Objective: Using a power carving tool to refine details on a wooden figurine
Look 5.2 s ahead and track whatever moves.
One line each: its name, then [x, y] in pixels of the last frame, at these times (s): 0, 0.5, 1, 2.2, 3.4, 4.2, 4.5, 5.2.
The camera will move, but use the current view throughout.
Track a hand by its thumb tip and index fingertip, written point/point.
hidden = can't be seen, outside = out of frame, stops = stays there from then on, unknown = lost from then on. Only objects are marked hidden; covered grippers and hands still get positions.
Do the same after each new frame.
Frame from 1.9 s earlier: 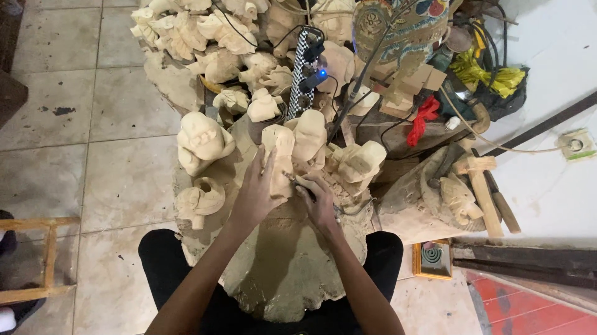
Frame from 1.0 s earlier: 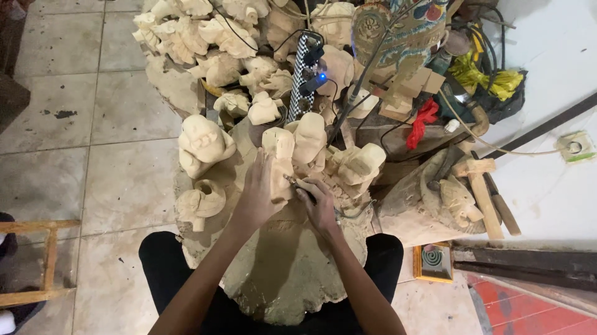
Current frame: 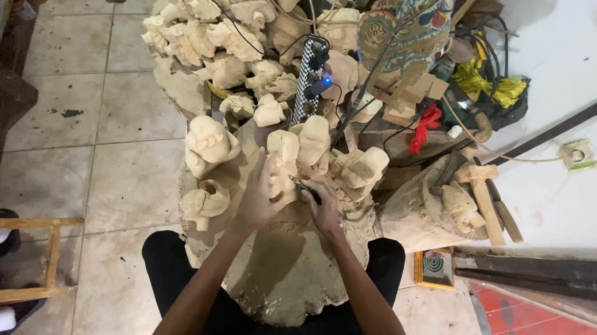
rough-cut pale wooden figurine: [282, 167] [282, 167] [282, 165] [282, 165] [280, 167] [279, 180] stops
black corded rotary carving tool: [312, 194] [312, 195] [312, 195] [310, 202] [311, 201] [318, 205] [317, 208] [312, 201]
left hand: [292, 198]/[275, 153] [287, 195]/[279, 156] [284, 191]/[280, 158] [286, 201]/[278, 172] [284, 209]/[286, 174] [289, 214]/[276, 167] [288, 218]/[275, 174] [288, 217]/[275, 173]
right hand: [303, 189]/[303, 180] [301, 190]/[300, 182] [303, 189]/[301, 181] [298, 195]/[296, 187] [300, 197]/[298, 188] [304, 199]/[303, 194] [303, 198]/[302, 196] [301, 196]/[300, 190]

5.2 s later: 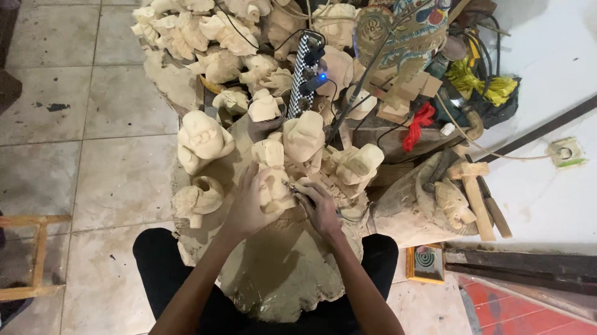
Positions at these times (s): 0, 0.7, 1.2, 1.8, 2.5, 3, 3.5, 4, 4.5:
black corded rotary carving tool: [307, 198] [308, 196] [306, 198] [306, 199] [301, 191] [299, 187] [295, 186] [300, 188] [301, 193]
left hand: [283, 214]/[270, 169] [279, 197]/[271, 160] [281, 196]/[271, 158] [281, 197]/[271, 158] [287, 202]/[258, 162] [289, 203]/[248, 160] [288, 203]/[249, 159] [286, 204]/[247, 158] [288, 202]/[253, 157]
right hand: [297, 193]/[296, 187] [296, 190]/[294, 181] [295, 195]/[294, 188] [295, 194]/[295, 188] [289, 184]/[288, 181] [284, 182]/[283, 180] [281, 180]/[282, 180] [288, 185]/[291, 185] [289, 189]/[290, 191]

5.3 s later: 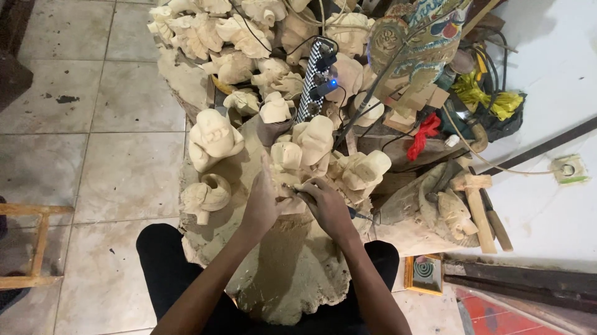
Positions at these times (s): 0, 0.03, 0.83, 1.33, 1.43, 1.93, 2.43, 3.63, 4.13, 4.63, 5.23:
rough-cut pale wooden figurine: [286, 177] [286, 177] [287, 177] [288, 177] [288, 177] [285, 180] [286, 180] [276, 164] stops
black corded rotary carving tool: [310, 197] [310, 197] [312, 201] [313, 210] [312, 212] [327, 209] [321, 218] [308, 205] [307, 200] [310, 194] [311, 192]
left hand: [295, 202]/[263, 152] [295, 202]/[263, 152] [297, 216]/[277, 160] [299, 224]/[276, 156] [296, 223]/[278, 157] [291, 220]/[285, 171] [287, 217]/[285, 180] [290, 194]/[285, 170] [289, 193]/[281, 170] stops
right hand: [298, 194]/[299, 195] [298, 194]/[299, 194] [299, 197]/[301, 197] [299, 207]/[300, 206] [299, 208]/[298, 207] [313, 207]/[313, 201] [305, 214]/[304, 209] [296, 198]/[294, 193] [296, 193]/[294, 188] [300, 189]/[302, 184] [304, 188]/[305, 184]

